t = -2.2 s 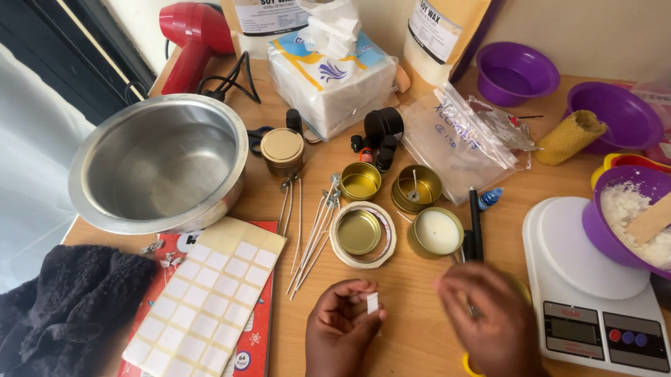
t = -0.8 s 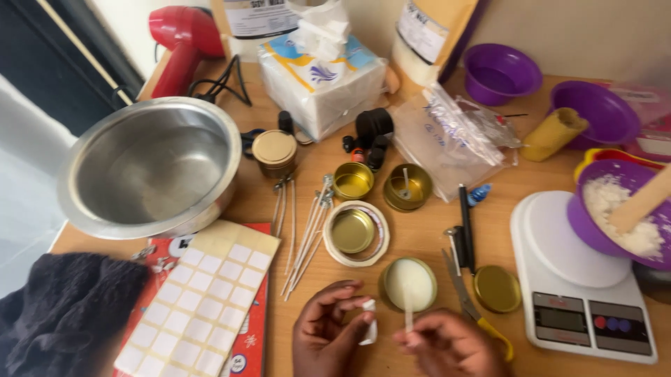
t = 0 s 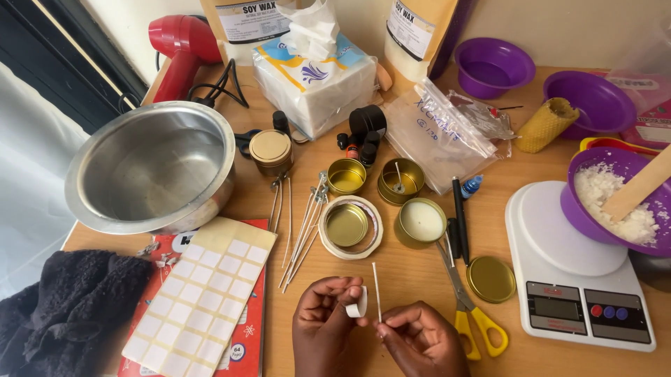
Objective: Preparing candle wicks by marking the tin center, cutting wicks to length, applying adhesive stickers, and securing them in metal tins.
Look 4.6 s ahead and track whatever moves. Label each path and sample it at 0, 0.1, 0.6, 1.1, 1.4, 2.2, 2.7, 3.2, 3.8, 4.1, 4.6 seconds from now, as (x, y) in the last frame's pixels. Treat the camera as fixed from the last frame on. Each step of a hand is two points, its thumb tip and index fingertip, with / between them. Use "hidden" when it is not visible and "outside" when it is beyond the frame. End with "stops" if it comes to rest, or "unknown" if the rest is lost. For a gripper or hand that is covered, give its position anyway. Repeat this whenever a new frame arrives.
white adhesive tape strip: (359, 304) (359, 299) (357, 293) (364, 314) (383, 326) (372, 305) (374, 301) (373, 301) (379, 308) (389, 321) (372, 312)
short cut white wick: (377, 292) (373, 296) (371, 301) (379, 295) (404, 285) (382, 285) (378, 278) (375, 277) (369, 277) (388, 289) (426, 302)
left hand: (355, 292)/(347, 285) (357, 289)/(349, 284) (354, 286)/(344, 282) (364, 297)/(346, 284) (387, 329)/(374, 303) (384, 324)/(360, 289) (383, 320)/(363, 285) (384, 322)/(363, 286) (390, 324)/(376, 293) (401, 335)/(384, 302) (378, 322)/(356, 289)
right hand: (379, 330)/(389, 327) (377, 332)/(384, 318) (375, 334)/(376, 318) (381, 328)/(379, 303) (398, 317)/(393, 305) (389, 323)/(392, 310) (388, 325)/(397, 313) (398, 317)/(387, 310) (397, 315)/(386, 304) (400, 329)/(384, 314) (411, 324)/(408, 322)

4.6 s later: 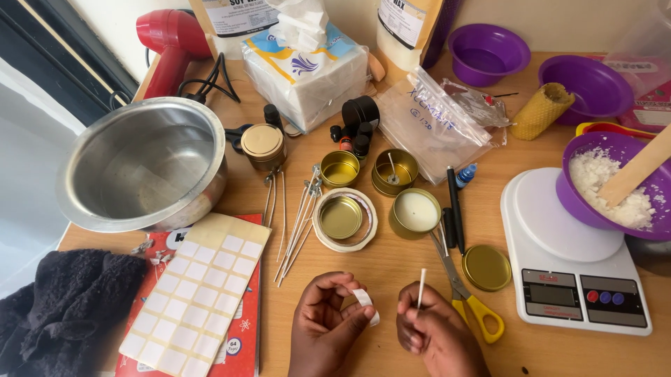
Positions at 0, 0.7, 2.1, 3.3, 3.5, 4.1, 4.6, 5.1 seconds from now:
white adhesive tape strip: (366, 304) (383, 340) (386, 326) (386, 325) (386, 326) (389, 286) (398, 259) (396, 261)
short cut white wick: (420, 292) (437, 364) (479, 304) (422, 303) (420, 303) (431, 280) (419, 248) (417, 252)
left hand: (372, 313)/(350, 281) (361, 369)/(341, 369) (365, 330)/(382, 321) (372, 343)/(383, 321) (390, 364)/(384, 323) (410, 339)/(393, 291) (412, 304)/(398, 265) (411, 303)/(397, 264)
right hand: (405, 315)/(403, 313) (400, 337)/(395, 325) (455, 307)/(422, 291) (416, 310)/(402, 308) (413, 312)/(403, 308) (422, 286)/(414, 280) (415, 254)/(405, 250) (413, 256)/(404, 255)

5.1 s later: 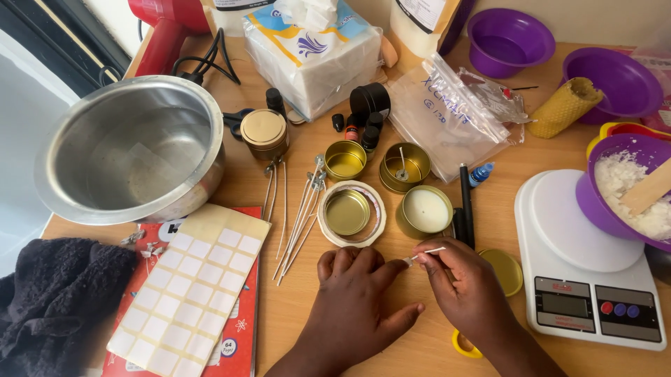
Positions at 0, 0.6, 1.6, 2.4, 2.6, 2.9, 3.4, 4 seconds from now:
short cut white wick: (428, 252) (407, 262) (422, 255) (413, 257) (417, 256) (423, 258) (419, 253) (397, 260)
left hand: (422, 308)/(407, 264) (421, 308)/(409, 266) (407, 309)/(402, 273) (411, 312)/(403, 273) (411, 312)/(402, 271) (413, 314)/(401, 271) (413, 313)/(401, 269) (410, 307)/(402, 270)
right hand: (424, 257)/(414, 255) (414, 266)/(408, 257) (413, 264)/(410, 265) (410, 269)/(409, 266) (413, 267)/(411, 266) (416, 263)/(412, 262) (414, 262)/(411, 265) (407, 265)/(403, 263)

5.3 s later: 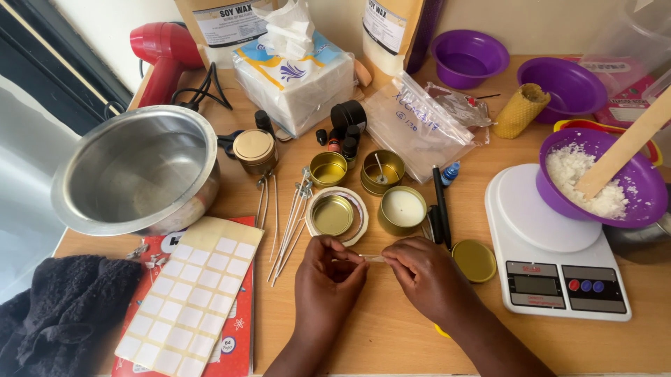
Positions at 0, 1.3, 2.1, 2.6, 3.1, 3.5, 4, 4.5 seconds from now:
short cut white wick: (370, 256) (363, 262) (353, 262) (357, 262) (360, 263) (357, 264) (357, 265) (363, 263)
left hand: (364, 263)/(343, 255) (382, 315)/(356, 270) (380, 315)/(354, 268) (379, 315)/(356, 269) (380, 315)/(357, 267) (375, 311)/(360, 270) (373, 310)/(362, 272) (383, 316)/(359, 270)
right hand: (386, 259)/(383, 256) (390, 260)/(379, 252) (395, 262)/(378, 256) stops

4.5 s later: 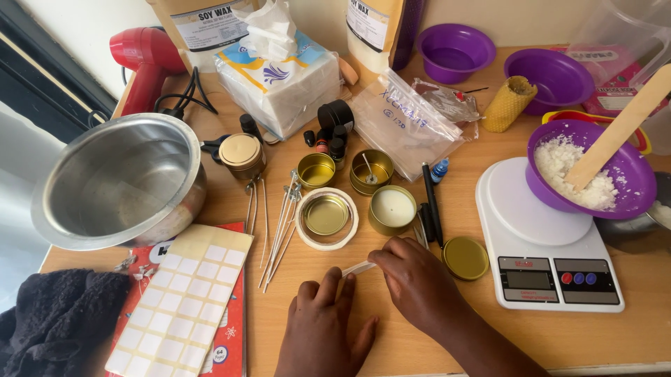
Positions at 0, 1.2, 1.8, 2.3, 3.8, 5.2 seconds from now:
white adhesive tape strip: (360, 268) (360, 272) (363, 270) (365, 273) (366, 253) (388, 274)
short cut white wick: (355, 268) (359, 272) (361, 271) (362, 275) (364, 257) (384, 279)
left hand: (377, 321)/(351, 274) (383, 324)/(339, 272) (383, 328)/(338, 273) (371, 327)/(337, 280) (354, 284)/(357, 287) (365, 305)/(368, 299)
right hand: (391, 267)/(370, 258) (390, 266)/(368, 260) (396, 261)/(378, 255) (413, 254)/(391, 252) (446, 237)/(441, 229) (405, 321)/(399, 303)

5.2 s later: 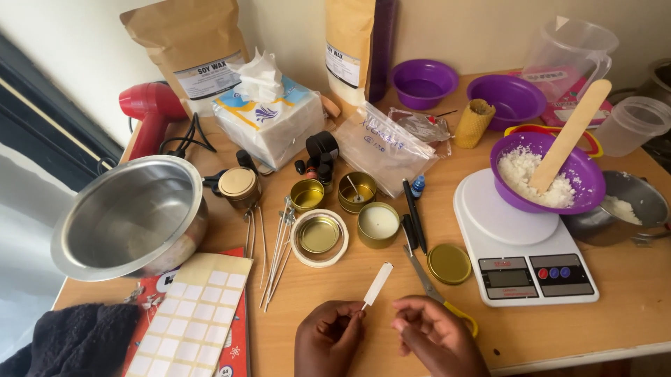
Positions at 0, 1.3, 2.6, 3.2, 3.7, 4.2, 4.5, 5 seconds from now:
short cut white wick: (375, 288) (377, 287) (365, 284) (382, 291) (374, 287) (378, 289) (382, 293) (370, 303)
left hand: (360, 313)/(363, 308) (362, 314)/(366, 314) (362, 317)/(363, 309) (373, 318)/(368, 319) (353, 311)/(351, 309) stops
right hand: (397, 325)/(392, 309) (377, 309)/(372, 299) (382, 313)/(386, 306) (376, 313)/(370, 306) (379, 313)/(374, 307) (380, 316)/(381, 309) (381, 306)/(376, 297) (377, 299)/(374, 292)

